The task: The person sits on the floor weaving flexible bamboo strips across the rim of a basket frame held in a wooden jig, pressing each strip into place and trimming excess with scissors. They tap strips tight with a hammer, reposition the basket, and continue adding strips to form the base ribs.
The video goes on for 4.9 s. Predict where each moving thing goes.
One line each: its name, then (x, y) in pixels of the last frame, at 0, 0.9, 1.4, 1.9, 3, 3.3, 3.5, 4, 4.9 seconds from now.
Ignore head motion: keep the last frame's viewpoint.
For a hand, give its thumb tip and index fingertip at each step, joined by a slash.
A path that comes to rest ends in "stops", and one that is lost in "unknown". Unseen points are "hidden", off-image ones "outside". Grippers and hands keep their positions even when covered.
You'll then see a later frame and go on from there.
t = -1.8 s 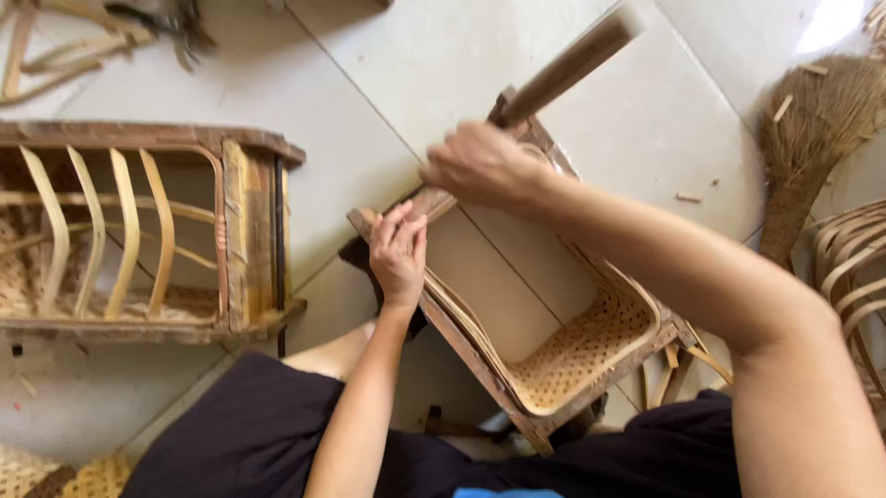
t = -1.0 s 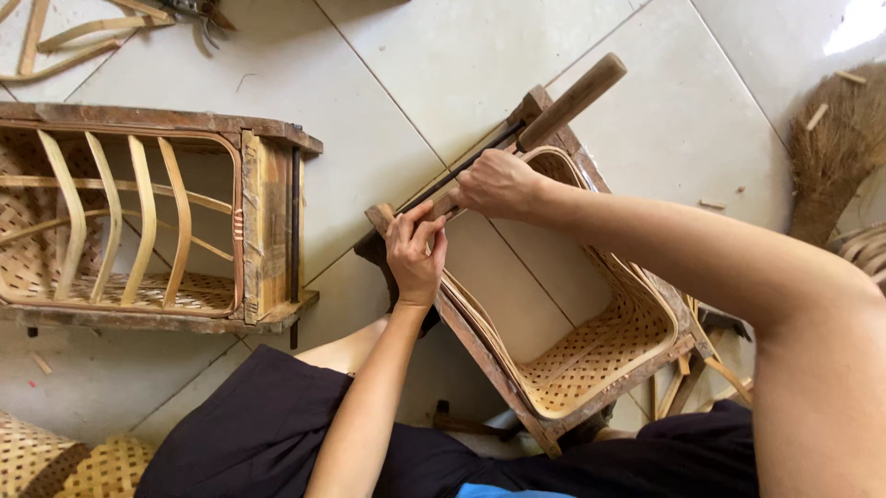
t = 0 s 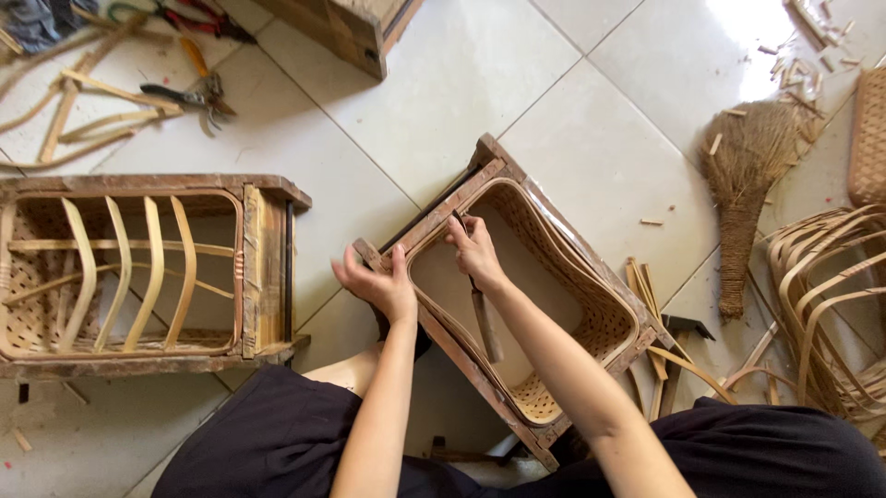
knife with long wooden handle: (479, 304) (509, 359) (497, 376) hidden (624, 440) stops
long bamboo strip: (688, 368) (688, 368) (688, 368) (688, 368) (688, 392) (695, 382) (736, 393) (737, 381) (589, 268)
left hand: (398, 243)/(345, 244) (398, 269)/(392, 272) (412, 268)/(402, 270) (471, 370)/(490, 351) (537, 389)/(544, 370) (561, 386)/(559, 365) (574, 371)/(567, 357) (669, 384)/(671, 355) (608, 343)/(601, 341)
right hand: (447, 214)/(454, 221) (440, 306)/(445, 320) (449, 325)/(450, 323) (683, 189)/(671, 190) (709, 418)/(727, 407) (734, 418)/(732, 407) (801, 432)/(806, 413) (754, 212)/(735, 194) (534, 204)/(542, 197)

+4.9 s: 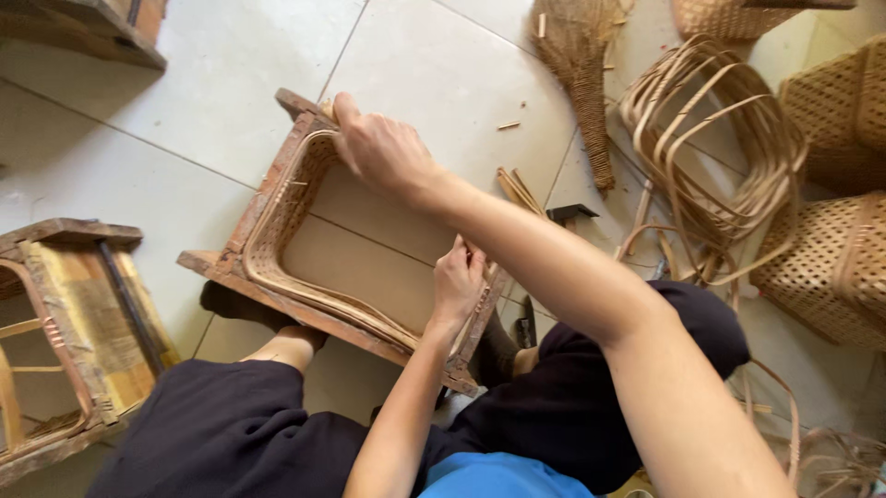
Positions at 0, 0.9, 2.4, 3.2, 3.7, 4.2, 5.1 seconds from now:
long bamboo strip: (408, 180) (376, 203) (392, 208) stops
long bamboo strip: hidden hidden hidden hidden (371, 240) (339, 250) (327, 239)
left hand: (481, 246)/(477, 247) (464, 239)/(470, 239) (433, 345)/(431, 333) (451, 313)/(452, 292) (466, 300)/(464, 289) (448, 284)/(445, 278) (428, 258)/(429, 259)
right hand: (344, 135)/(351, 124) (323, 169)/(324, 164) (553, 301)/(558, 302) outside (356, 196)/(369, 190) (312, 215)/(310, 193) (321, 218)/(308, 202)

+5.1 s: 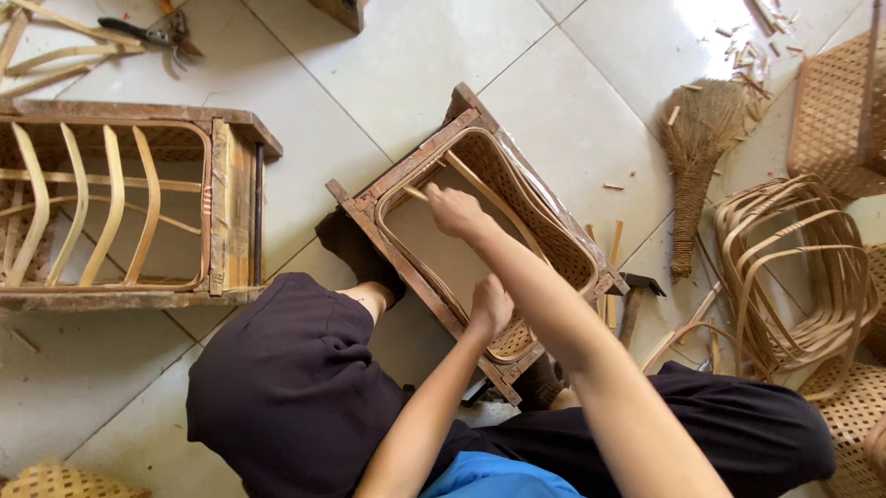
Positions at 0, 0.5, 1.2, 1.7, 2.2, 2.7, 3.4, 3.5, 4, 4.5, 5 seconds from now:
wooden jig holding a woven basket: (482, 246) (479, 246) (504, 192) (478, 197) (479, 223) (481, 218) (486, 219) (490, 216) stops
knife with long wooden handle: (593, 380) (593, 380) (593, 380) (593, 380) (593, 380) (593, 380) (593, 380) (593, 380) (593, 380) (625, 369) (674, 328)
hammer: (633, 307) (633, 307) (633, 307) (633, 307) (656, 310) (616, 320) (656, 315) (651, 322) (643, 334) stops
long bamboo strip: (457, 228) (519, 211) stops
left hand: (511, 280)/(510, 281) (478, 261)/(467, 230) (414, 273)/(422, 230) (444, 285)/(472, 253) (468, 322)/(479, 285) (471, 319)/(481, 287) (477, 317)/(482, 284) (491, 311)/(484, 285) (509, 312)/(506, 297) (518, 308)/(515, 295) (521, 305)/(517, 292)
right hand: (438, 209)/(432, 192) (480, 383)/(485, 349) (604, 305)/(616, 267) (625, 338)/(646, 323) (634, 318)/(652, 317) (593, 348)/(606, 315) (632, 327)/(654, 317) (630, 328)/(652, 317) (565, 377)/(581, 372) (593, 370)/(596, 367) (556, 329)/(559, 305)

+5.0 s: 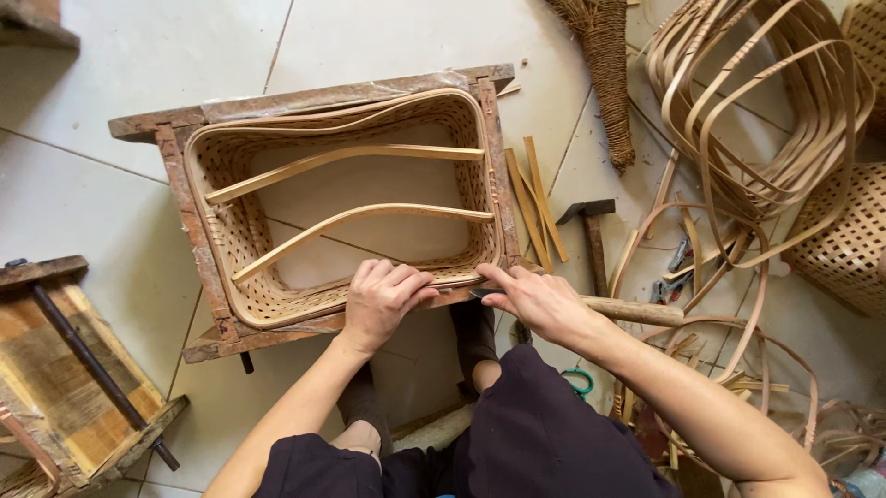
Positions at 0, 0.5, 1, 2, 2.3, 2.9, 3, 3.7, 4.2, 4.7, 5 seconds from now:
knife with long wooden handle: (588, 306) (583, 299) (581, 323) (582, 308) (561, 342) (614, 339) (616, 340) (581, 338) (579, 350) (522, 315) (522, 315)
left hand: (435, 292)/(425, 278) (437, 289)/(424, 275) (437, 287)/(426, 276) (437, 286)/(425, 277) (437, 288)/(425, 278) (437, 287)/(432, 280) (442, 285)/(435, 280) (460, 282)/(455, 276) (410, 291)/(412, 282) (413, 295)/(410, 288) (418, 308)/(408, 290)
right hand: (485, 302)/(482, 265) (483, 292)/(488, 268) (488, 302)/(475, 266) (480, 297)/(472, 271) (480, 312)/(467, 274) (531, 312)/(499, 273) (536, 290)/(531, 271) (523, 269)/(522, 289) (570, 292)/(557, 294) (521, 284)/(512, 269) (445, 296)/(437, 283)

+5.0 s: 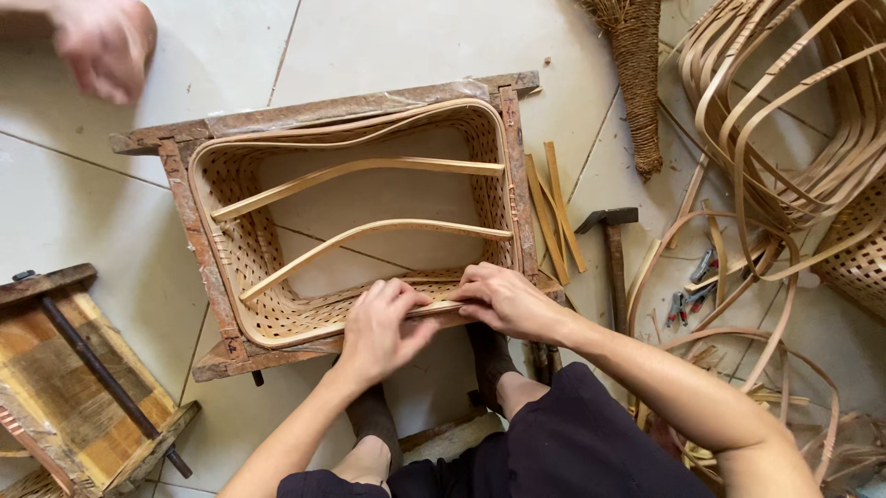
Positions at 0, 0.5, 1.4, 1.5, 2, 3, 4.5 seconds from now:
short bamboo strip: (545, 219) (545, 219) (477, 229) (462, 233) (463, 232) (468, 233) (427, 240)
short bamboo strip: (562, 206) (562, 206) (562, 206) (562, 206) (562, 206) (562, 206) (596, 97)
left hand: (431, 324)/(422, 303) (437, 342)/(431, 305) (441, 343)/(431, 323) (441, 341)/(432, 321) (390, 165)/(378, 137) (379, 136)/(373, 129) (405, 350)/(397, 322)
right hand: (460, 311)/(452, 297) (561, 164)/(554, 158) (477, 119)/(465, 112) (449, 125)/(440, 125) (435, 131)/(441, 125) (440, 148)/(445, 141) (598, 80)/(602, 78)

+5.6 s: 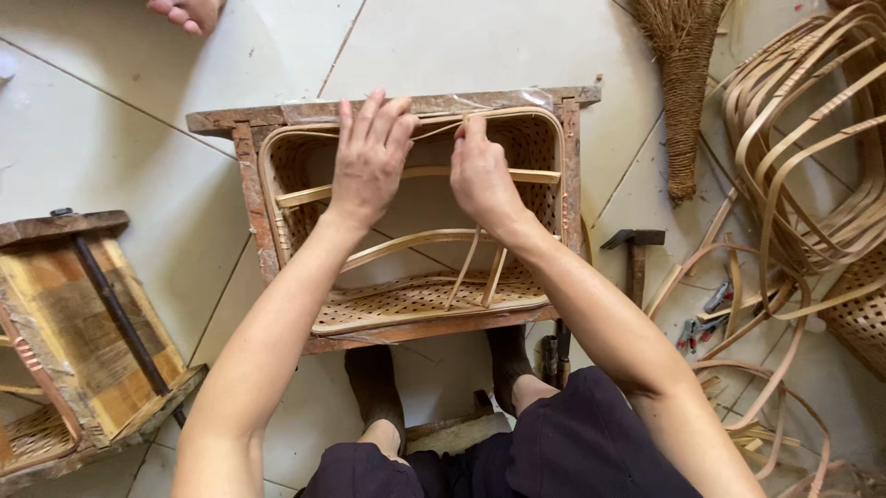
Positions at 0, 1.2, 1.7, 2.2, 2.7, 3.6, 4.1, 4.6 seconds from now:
short bamboo strip: (475, 235) (470, 218) stops
short bamboo strip: (586, 242) hidden hidden hidden hidden (636, 185) (416, 239) (435, 236)
left hand: (410, 131)/(412, 113) (366, 135)/(360, 118) (366, 123)/(360, 114) (367, 113)/(369, 101) (368, 144)/(364, 139) (378, 141)/(365, 133) stops
right hand: (460, 137)/(464, 134) (399, 138)/(402, 79) (382, 122)/(380, 76) (393, 114)/(384, 70) (551, 64)/(558, 36) (719, 8)/(682, 25) (431, 126)/(422, 142) (397, 154)/(410, 150)

